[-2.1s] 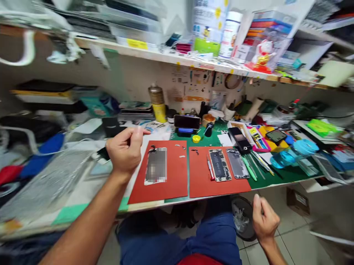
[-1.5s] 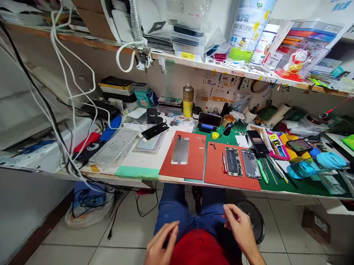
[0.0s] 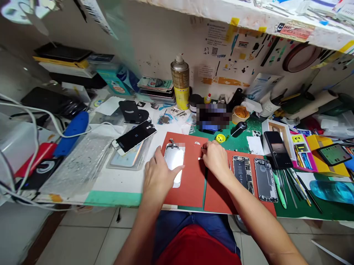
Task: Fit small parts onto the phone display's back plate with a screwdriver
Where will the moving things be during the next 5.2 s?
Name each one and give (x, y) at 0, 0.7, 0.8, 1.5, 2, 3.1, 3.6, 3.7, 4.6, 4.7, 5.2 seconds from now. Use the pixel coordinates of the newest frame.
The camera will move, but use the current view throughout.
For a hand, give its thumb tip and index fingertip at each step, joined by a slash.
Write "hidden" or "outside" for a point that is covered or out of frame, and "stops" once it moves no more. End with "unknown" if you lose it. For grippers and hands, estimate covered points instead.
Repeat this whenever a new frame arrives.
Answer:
white phone display with metal back plate: (174, 163) (169, 167) (169, 168) (182, 169) (186, 171) (166, 176) (172, 176) stops
small dark home button with flex cable: (202, 149) (200, 187) (200, 186) (198, 193) (192, 197) (197, 180) (188, 199) stops
left hand: (179, 164)/(159, 148) (169, 167)/(163, 157) (169, 167)/(163, 156) (185, 179)/(179, 159) (192, 202)/(186, 161) (169, 184)/(158, 162) (176, 187)/(165, 170) (177, 187)/(165, 170) (180, 188)/(166, 170) (179, 188)/(164, 169) (177, 189)/(166, 167)
right hand: (206, 149)/(205, 151) (199, 191)/(200, 188) (198, 191)/(199, 187) (203, 197)/(196, 194) (199, 197)/(193, 204) (198, 183)/(194, 180) (184, 202)/(186, 199) (184, 202)/(186, 199) (185, 203)/(189, 201) (186, 202)/(189, 200) (186, 204)/(187, 199)

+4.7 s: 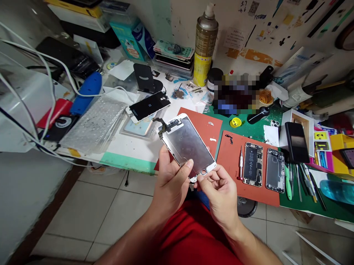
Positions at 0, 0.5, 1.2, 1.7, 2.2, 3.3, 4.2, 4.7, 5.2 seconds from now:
small dark home button with flex cable: (202, 173) (200, 172) (206, 156) (220, 159) (191, 167) stops
left hand: (195, 159)/(180, 139) (193, 159)/(181, 137) (183, 148)/(178, 137) (190, 150)/(187, 143) (175, 172)/(184, 170) (179, 175)/(189, 170) stops
right hand: (199, 174)/(200, 174) (199, 176)/(199, 172) (210, 157)/(206, 154) (222, 160)/(221, 160) (195, 167)/(191, 172) (197, 164)/(194, 166) stops

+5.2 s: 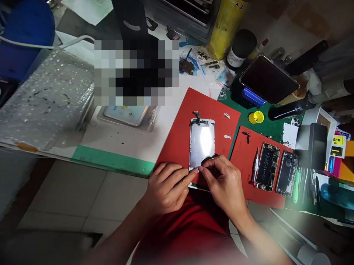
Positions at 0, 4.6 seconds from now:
right hand: (205, 166)/(202, 170) (303, 180)/(293, 178)

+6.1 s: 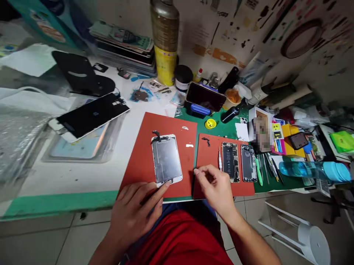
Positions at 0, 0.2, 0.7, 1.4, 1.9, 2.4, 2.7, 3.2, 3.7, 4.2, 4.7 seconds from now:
small silver metal bracket: (189, 145) (189, 145) (189, 146) (172, 180) stops
right hand: (197, 169)/(197, 176) (210, 154)/(208, 158) (195, 147)/(191, 148) (181, 177)/(174, 185) (179, 176)/(171, 184) (180, 179)/(177, 184) stops

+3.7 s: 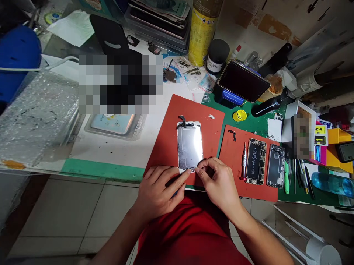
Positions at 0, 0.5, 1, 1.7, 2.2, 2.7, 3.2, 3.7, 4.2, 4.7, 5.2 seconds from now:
silver precision screwdriver with red cap: (244, 161) (244, 161) (244, 161) (244, 161) (244, 161) (244, 155) (258, 162) (244, 141) (229, 159) (210, 170) (207, 171)
left hand: (181, 180)/(190, 172) (181, 180)/(190, 172) (182, 180)/(190, 172) (182, 181)/(189, 173) (180, 178)/(191, 171) (175, 176)/(179, 182) (181, 174)/(176, 178) (177, 171)/(177, 175) (176, 171)/(181, 168) (178, 173)/(181, 170) (175, 173)/(180, 173)
right hand: (200, 168)/(197, 171) (201, 167)/(198, 171) (200, 168)/(198, 172) (201, 168)/(198, 172) (243, 168)/(237, 170) (247, 162)/(243, 164) (254, 160)/(253, 163) (242, 141)/(251, 137) (229, 158)/(240, 152) (209, 169)/(219, 162) (205, 171)/(215, 164)

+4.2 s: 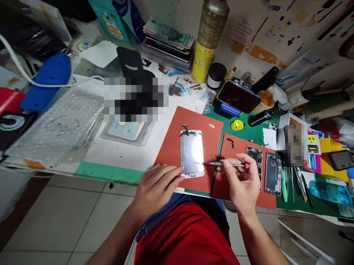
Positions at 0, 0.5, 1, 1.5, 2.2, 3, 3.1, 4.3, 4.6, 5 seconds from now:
silver precision screwdriver with red cap: (227, 164) (209, 174) (207, 175) (206, 175) (212, 176) (214, 183) (213, 183) (200, 180) (201, 178) (201, 177)
left hand: (178, 176)/(183, 173) (180, 178)/(183, 175) (177, 178)/(182, 177) (177, 177)/(183, 176) (181, 180)/(183, 175) (185, 184)/(192, 176) stops
right hand: (227, 163)/(236, 157) (208, 173)/(218, 167) (205, 175)/(214, 168) (204, 176)/(213, 169) (211, 177)/(220, 170) (211, 182)/(214, 178) (210, 182)/(213, 178) (201, 182)/(197, 181) (201, 181)/(199, 179) (206, 182)/(202, 181)

